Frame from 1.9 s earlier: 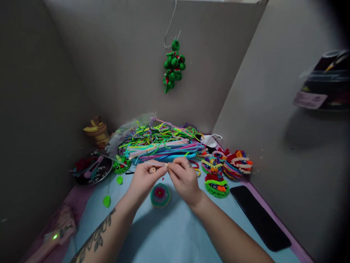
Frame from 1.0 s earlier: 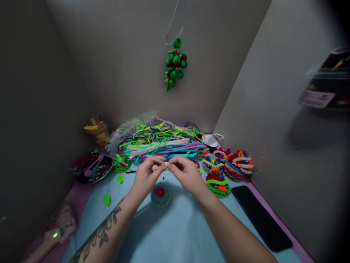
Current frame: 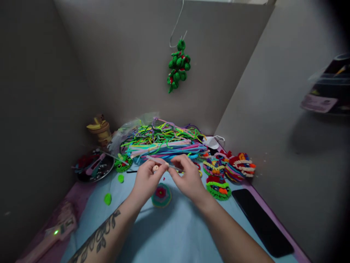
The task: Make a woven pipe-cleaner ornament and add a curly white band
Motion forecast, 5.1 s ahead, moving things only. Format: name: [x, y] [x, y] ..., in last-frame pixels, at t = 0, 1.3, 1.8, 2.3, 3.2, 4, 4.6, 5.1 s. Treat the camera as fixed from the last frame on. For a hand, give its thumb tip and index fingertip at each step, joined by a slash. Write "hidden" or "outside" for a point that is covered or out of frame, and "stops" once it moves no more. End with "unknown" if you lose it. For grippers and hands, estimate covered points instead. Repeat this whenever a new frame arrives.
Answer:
white pipe cleaner: [167, 164] [169, 162] [168, 168] outside outside outside outside [173, 219]
thin gray rod: [165, 164] [166, 161] [165, 167] outside outside outside outside [169, 217]
left hand: [166, 164]/[166, 167] [168, 165]/[168, 164] [166, 166]/[165, 168] outside outside outside outside [169, 235]/[170, 227]
right hand: [170, 167]/[170, 165] [174, 164]/[171, 165] [171, 167]/[170, 170] outside outside outside outside [177, 223]/[174, 225]

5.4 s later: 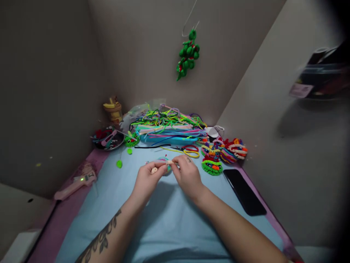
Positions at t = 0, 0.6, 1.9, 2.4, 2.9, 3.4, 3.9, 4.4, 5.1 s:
white pipe cleaner: [170, 163] [164, 158] [166, 159] [164, 160] [167, 156] [165, 160] [164, 161] stops
thin gray rod: [167, 163] [162, 158] [163, 159] [165, 160] [165, 155] [163, 159] [165, 161] stops
left hand: [168, 166]/[169, 165] [163, 158]/[163, 161] [164, 161]/[164, 163] [162, 160]/[163, 162] [162, 160]/[163, 160] [164, 161]/[164, 162] [161, 161]/[162, 163] [162, 161]/[164, 163] [164, 162]/[164, 167]
right hand: [172, 163]/[171, 164] [166, 159]/[165, 162] [168, 158]/[170, 166] [167, 160]/[164, 158] [170, 155]/[169, 158] [169, 160]/[170, 165] [165, 160]/[164, 161] [164, 161]/[163, 166] [166, 162]/[168, 168]

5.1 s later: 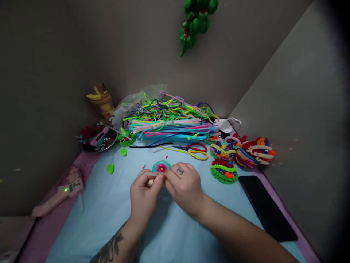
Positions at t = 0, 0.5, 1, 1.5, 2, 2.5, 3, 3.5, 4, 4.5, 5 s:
white pipe cleaner: [162, 175] [160, 171] [165, 164] [162, 171] [159, 171] [164, 164] [161, 172] [159, 169] [161, 167] [159, 172] [161, 168]
thin gray rod: [162, 175] [164, 172] [165, 164] [167, 172] [164, 172] [165, 164] [165, 172] [165, 170] [165, 167] [169, 173] [167, 169]
left hand: [162, 174]/[161, 181] [155, 170]/[156, 170] [158, 170]/[159, 168] [158, 169]/[158, 172] [158, 171]/[157, 169] [159, 171]/[160, 170] [156, 169]/[157, 174] [157, 172]/[156, 170] stops
right hand: [164, 175]/[167, 182] [163, 172]/[162, 175] [171, 164]/[170, 167] [169, 171]/[168, 175] [166, 171]/[165, 177] [170, 165]/[170, 167] [166, 171]/[169, 177] [167, 169]/[166, 175] [168, 168]/[167, 170] [164, 174]/[162, 170] [168, 168]/[165, 172]

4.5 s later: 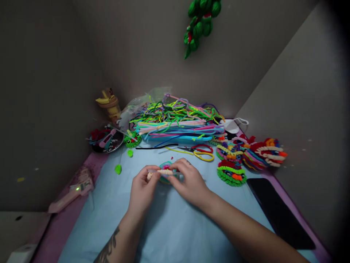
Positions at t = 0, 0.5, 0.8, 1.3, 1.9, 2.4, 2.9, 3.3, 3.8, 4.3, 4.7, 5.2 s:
left hand: [161, 172]/[160, 170] [162, 172]/[160, 170] [164, 171]/[161, 171] [162, 170]/[160, 171] [163, 172]/[162, 170] [162, 171]/[161, 172] [159, 170]/[157, 170] [162, 172]/[162, 172] [161, 173]/[161, 176] [162, 174]/[161, 179] [160, 172]/[159, 172] [160, 169]/[163, 171]
right hand: [170, 175]/[168, 171] [174, 169]/[171, 173] [176, 168]/[174, 170] [174, 173]/[171, 170] [174, 168]/[172, 172] [173, 170]/[174, 172] [173, 171]/[171, 168] [172, 173]/[169, 174] [170, 176]/[168, 175] [169, 175]/[167, 179] [170, 172]/[167, 173] [175, 167]/[174, 170]

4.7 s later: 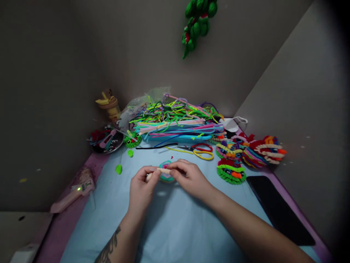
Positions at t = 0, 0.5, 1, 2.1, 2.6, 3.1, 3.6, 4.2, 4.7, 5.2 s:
right hand: [170, 171]/[167, 171] [174, 165]/[173, 168] [171, 170]/[171, 171] [173, 170]/[171, 170] [169, 173]/[166, 172] [173, 168]/[170, 171] [171, 171]/[171, 174] stops

